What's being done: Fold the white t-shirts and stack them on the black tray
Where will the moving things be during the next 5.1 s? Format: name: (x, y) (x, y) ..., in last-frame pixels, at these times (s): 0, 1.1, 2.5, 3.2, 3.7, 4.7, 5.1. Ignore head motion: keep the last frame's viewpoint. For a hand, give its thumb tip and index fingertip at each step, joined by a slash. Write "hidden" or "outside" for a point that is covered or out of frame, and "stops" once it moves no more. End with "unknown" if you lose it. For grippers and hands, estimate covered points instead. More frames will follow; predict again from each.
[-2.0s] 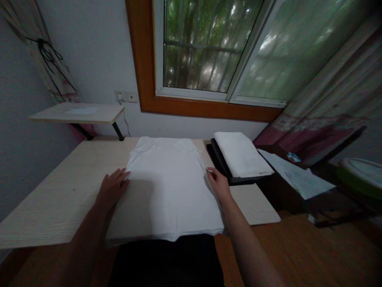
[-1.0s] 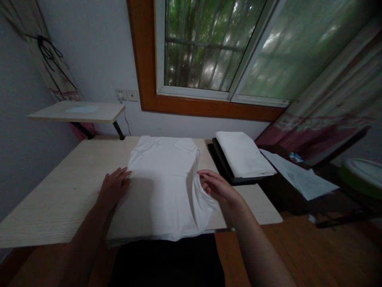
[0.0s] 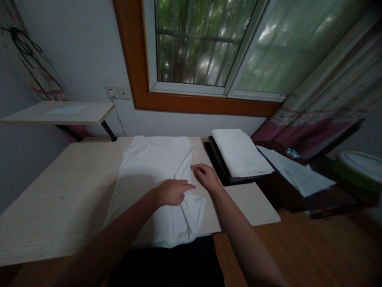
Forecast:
white t-shirt: (157, 185) (151, 183) (142, 182) (139, 189) (153, 192) (164, 194) (165, 193)
left hand: (182, 195)/(196, 189) (150, 211)/(161, 212) (98, 220)/(115, 221) (120, 166)/(123, 162) (144, 175)/(145, 174) (165, 151)/(164, 143) (163, 143)/(163, 137)
right hand: (197, 169)/(192, 168) (178, 149)/(173, 145) (170, 127)/(170, 126) (158, 158)/(160, 150) (180, 169)/(175, 166) (170, 173)/(166, 171) (171, 173)/(167, 171)

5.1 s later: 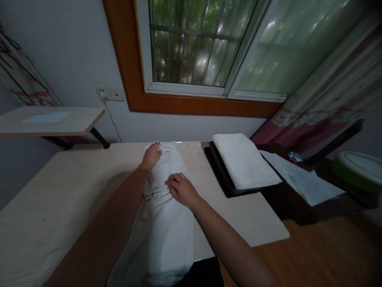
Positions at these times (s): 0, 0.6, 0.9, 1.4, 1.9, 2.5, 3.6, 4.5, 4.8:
white t-shirt: (164, 210) (165, 208) (166, 207) (165, 211) (162, 218) (162, 217) (161, 219) (160, 222) (160, 223)
left hand: (160, 151)/(161, 144) (160, 148)/(158, 141) (158, 148)/(160, 143) (154, 160)/(153, 151) (154, 175)/(155, 161) (153, 173)/(152, 161) (150, 184)/(149, 168) (145, 192)/(143, 173) (143, 192)/(140, 175)
right hand: (169, 187)/(165, 185) (171, 187)/(165, 185) (174, 191)/(169, 193) (178, 194)/(175, 190) (176, 174)/(177, 166) (173, 157)/(173, 156) (164, 165)/(155, 163) (160, 158)/(155, 159) (160, 170)/(153, 173)

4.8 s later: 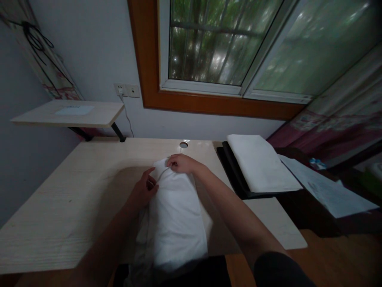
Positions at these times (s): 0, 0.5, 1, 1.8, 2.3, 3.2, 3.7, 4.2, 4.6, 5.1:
left hand: (158, 185)/(155, 169) (158, 188)/(158, 172) (157, 187)/(158, 172) (156, 190)/(152, 174) (146, 195)/(144, 180) (160, 162)/(159, 161) (158, 162)/(158, 163) (160, 163)/(158, 160) (159, 163)/(159, 163) (158, 162)/(158, 159)
right hand: (173, 166)/(167, 168) (179, 172)/(172, 165) (172, 159)/(169, 160) (162, 154)/(159, 155) (154, 160)/(151, 159) (183, 163)/(182, 162) (186, 165)/(181, 158) (186, 162)/(182, 160) (187, 159)/(182, 159) (184, 161)/(185, 157)

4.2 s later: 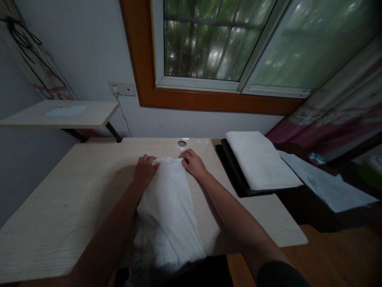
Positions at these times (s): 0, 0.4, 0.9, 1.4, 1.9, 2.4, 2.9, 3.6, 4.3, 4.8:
left hand: (158, 163)/(155, 160) (156, 163)/(156, 163) (156, 163)/(156, 159) (156, 162)/(161, 159) (154, 164)/(163, 162) (154, 164)/(163, 160) (154, 165)/(164, 160) (157, 164)/(161, 155) (156, 161)/(158, 156) (154, 159)/(156, 156)
right hand: (185, 161)/(180, 159) (185, 158)/(180, 158) (183, 161)/(183, 157) (181, 166)/(177, 158) (183, 162)/(179, 165) (179, 169)/(177, 167) (183, 163)/(186, 162) (187, 159)/(187, 158) (185, 164)/(180, 160) (184, 164)/(180, 159)

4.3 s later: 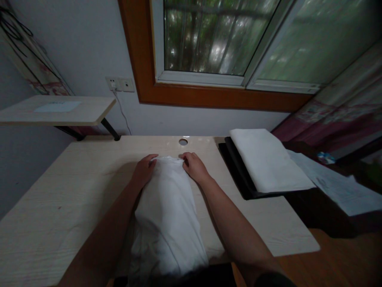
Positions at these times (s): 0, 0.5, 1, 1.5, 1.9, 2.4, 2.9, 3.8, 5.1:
left hand: (155, 160)/(158, 156) (153, 159)/(155, 155) (152, 158)/(154, 155) (151, 158)/(154, 155) (152, 157)/(154, 155) (151, 158)/(154, 155) (151, 158)/(154, 155) (156, 163)/(159, 157) (158, 167)/(161, 166)
right hand: (186, 164)/(181, 160) (185, 164)/(181, 158) (179, 168)/(175, 158) (180, 167)/(176, 163) (181, 166)/(177, 164) (184, 165)/(180, 165) (182, 168)/(180, 163) (183, 163)/(181, 154) (180, 165)/(178, 158)

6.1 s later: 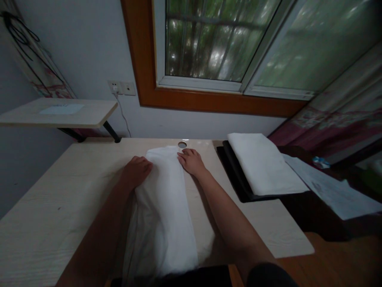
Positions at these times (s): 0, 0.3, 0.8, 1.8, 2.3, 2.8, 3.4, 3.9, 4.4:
white t-shirt: (162, 210) (162, 206) (161, 202) (179, 203) (178, 205) (174, 203) (174, 197) (172, 191) (174, 194)
left hand: (152, 166)/(153, 166) (154, 163)/(155, 158) (151, 158)/(153, 151) (153, 159)/(158, 156) (156, 156)/(160, 152) (152, 158)/(156, 154) (156, 165)/(160, 159) (154, 170)/(158, 165) (153, 179)/(159, 174)
right hand: (179, 158)/(178, 155) (180, 151)/(179, 148) (180, 155)/(178, 150) (192, 159)/(189, 155) (190, 170)/(188, 163) (188, 178)/(185, 169) (186, 171)/(183, 163) (186, 189)/(183, 189) (207, 235)/(203, 231)

